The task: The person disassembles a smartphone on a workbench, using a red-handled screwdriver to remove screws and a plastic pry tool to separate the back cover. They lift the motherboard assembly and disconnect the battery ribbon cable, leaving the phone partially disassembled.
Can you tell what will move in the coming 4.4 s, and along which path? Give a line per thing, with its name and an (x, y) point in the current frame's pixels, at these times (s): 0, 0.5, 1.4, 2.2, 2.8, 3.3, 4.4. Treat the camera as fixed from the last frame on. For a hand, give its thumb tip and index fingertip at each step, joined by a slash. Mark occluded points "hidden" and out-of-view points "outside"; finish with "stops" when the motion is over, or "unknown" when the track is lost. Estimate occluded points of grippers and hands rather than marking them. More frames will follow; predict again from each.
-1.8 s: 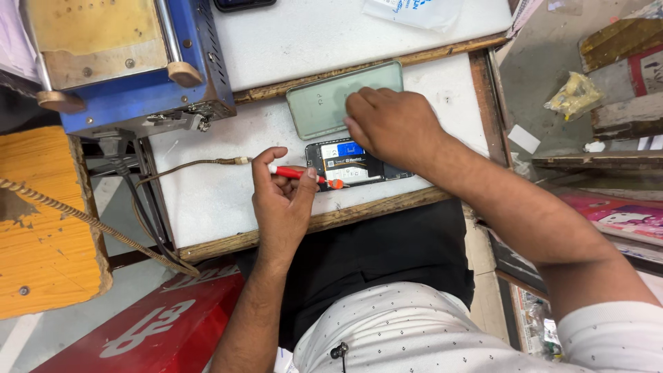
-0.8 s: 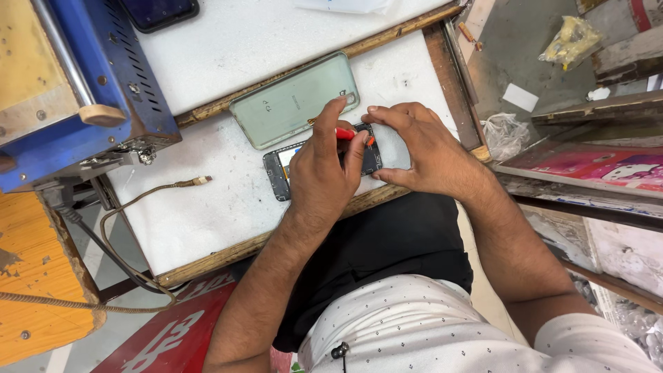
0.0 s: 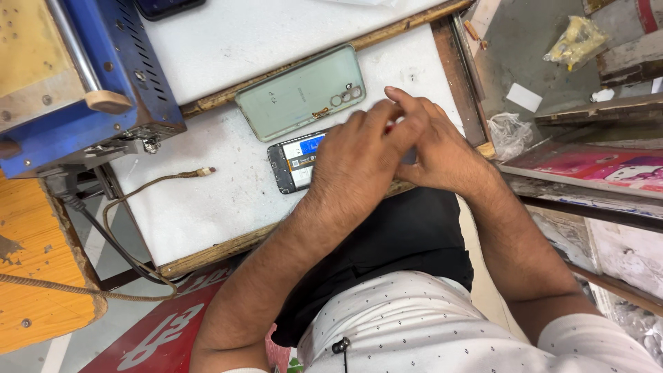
red-handled screwdriver: hidden hidden hidden hidden (234, 138) (223, 162) hidden
left hand: (397, 142)/(410, 115) (395, 125)/(392, 105) (397, 146)/(403, 103) (388, 128)/(394, 90) (248, 128)/(197, 106) (235, 154)/(188, 141) (237, 169)/(208, 143)
right hand: (382, 170)/(386, 89) (386, 167)/(392, 90) (385, 167)/(393, 97) (385, 167)/(395, 86) (381, 144)/(381, 130) (384, 129)/(380, 132) (381, 130)/(369, 120)

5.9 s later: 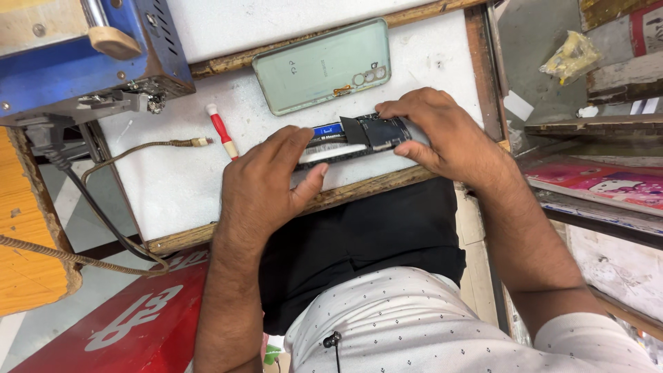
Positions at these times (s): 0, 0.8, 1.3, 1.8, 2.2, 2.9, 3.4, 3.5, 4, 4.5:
opened smartphone with exposed battery: (347, 140) (343, 135) (343, 135) (345, 134) (339, 135) (334, 137) stops
black motherboard cover plate: (385, 132) (380, 125) (380, 124) (379, 124) (370, 124) (363, 125) (362, 124) (362, 124) (361, 125) (385, 108)
right hand: (394, 157)/(385, 113) (410, 130)/(395, 117) (414, 126)/(396, 115) (416, 128)/(398, 119) (405, 137)/(384, 119) (401, 139)/(376, 119) (400, 141)/(374, 117) (400, 143)/(376, 118) (400, 140)/(385, 125) (398, 127)/(387, 112)

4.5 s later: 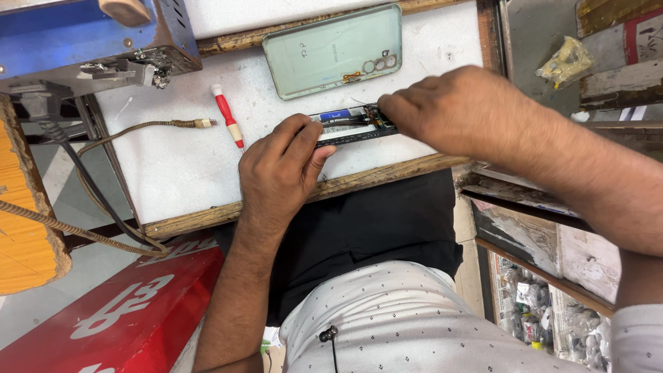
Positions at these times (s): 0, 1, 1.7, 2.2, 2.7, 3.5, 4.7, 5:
opened smartphone with exposed battery: (348, 124) (344, 135) (348, 139) (359, 139) stops
black motherboard cover plate: (398, 97) (442, 67) stops
left hand: (339, 150)/(319, 125) (331, 175)/(315, 126) (337, 177)/(310, 123) (341, 140)/(336, 117) (369, 126)/(381, 114) (382, 118)/(390, 105) (377, 130)/(380, 124) (379, 126)/(387, 116)
right hand: (412, 117)/(402, 101) (479, 50)/(459, 49) (431, 110)/(427, 101) (427, 115)/(422, 108) stops

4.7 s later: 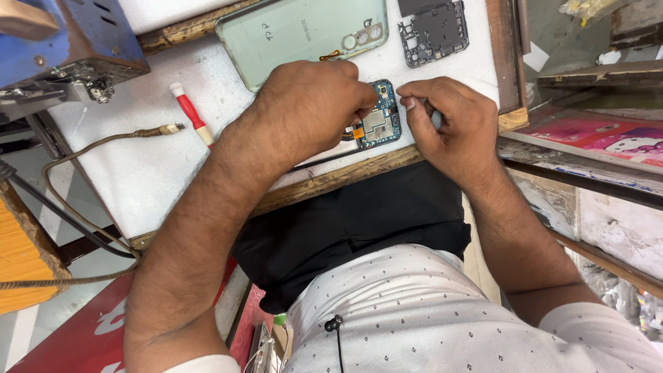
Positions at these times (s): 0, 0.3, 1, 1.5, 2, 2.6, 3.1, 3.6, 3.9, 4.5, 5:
opened smartphone with exposed battery: (347, 126) (347, 126) (347, 126) (347, 126) (347, 126) (335, 118) (348, 61) (346, 58) (347, 56) (353, 64) (359, 60)
left hand: (356, 117)/(360, 109) (358, 112)/(367, 99) (353, 130)/(368, 125) (357, 126)/(366, 128) (358, 132)/(368, 101) (318, 164)/(301, 109) (359, 125)/(303, 73) (346, 132)/(306, 84) (329, 107)/(306, 57) (328, 90)/(332, 43) (337, 74)/(328, 36)
right hand: (412, 96)/(405, 90) (412, 94)/(405, 88) (412, 92)/(405, 82) (412, 97)/(407, 85) (418, 93)/(412, 84) (423, 89)/(417, 73) (411, 52)/(348, 22) (388, 43)/(342, 16) (379, 52)/(341, 26) (344, 91)/(345, 38) (353, 101)/(352, 33)

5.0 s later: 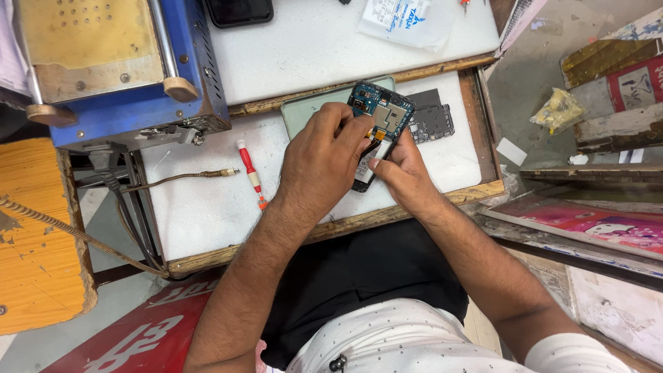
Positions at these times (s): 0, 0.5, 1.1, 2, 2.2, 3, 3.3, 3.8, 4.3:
left hand: (370, 142)/(367, 118) (366, 142)/(361, 126) (362, 154)/(363, 137) (343, 220)/(346, 211) (338, 225)/(342, 213) (356, 172)/(340, 163) (360, 169)/(342, 156) (359, 165)/(344, 158) (362, 163)/(354, 154)
right hand: (375, 164)/(376, 117) (397, 141)/(376, 116) (408, 138)/(378, 117) (378, 151)/(379, 118) (369, 162)/(379, 122) (370, 166)/(364, 131) (366, 182)/(373, 132) (365, 179)/(367, 131) (364, 180)/(365, 129)

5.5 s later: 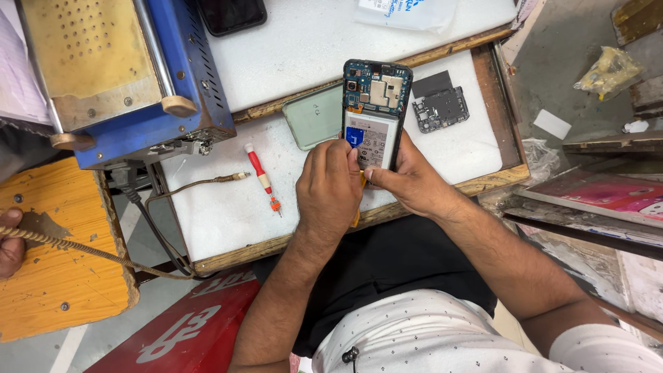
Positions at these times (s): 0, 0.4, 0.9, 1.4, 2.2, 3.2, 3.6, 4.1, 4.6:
opened smartphone with exposed battery: (373, 124) (368, 123) (391, 129) (392, 128) (393, 131) (404, 130) (401, 127) (388, 132) (370, 154)
left hand: (357, 150)/(346, 145) (371, 160)/(345, 142) (365, 150)/(355, 149) (382, 158)/(353, 149) (351, 148)/(348, 165) (353, 153)/(339, 145) (356, 158)/(356, 154) (342, 173)/(368, 152) (358, 198)/(352, 176)
right hand: (369, 170)/(368, 122) (372, 163)/(369, 119) (385, 152)/(365, 138) (390, 146)/(369, 135) (401, 146)/(367, 138) (405, 147)/(374, 123) (402, 143)/(370, 125) (405, 135)/(363, 136) (419, 134)/(357, 143)

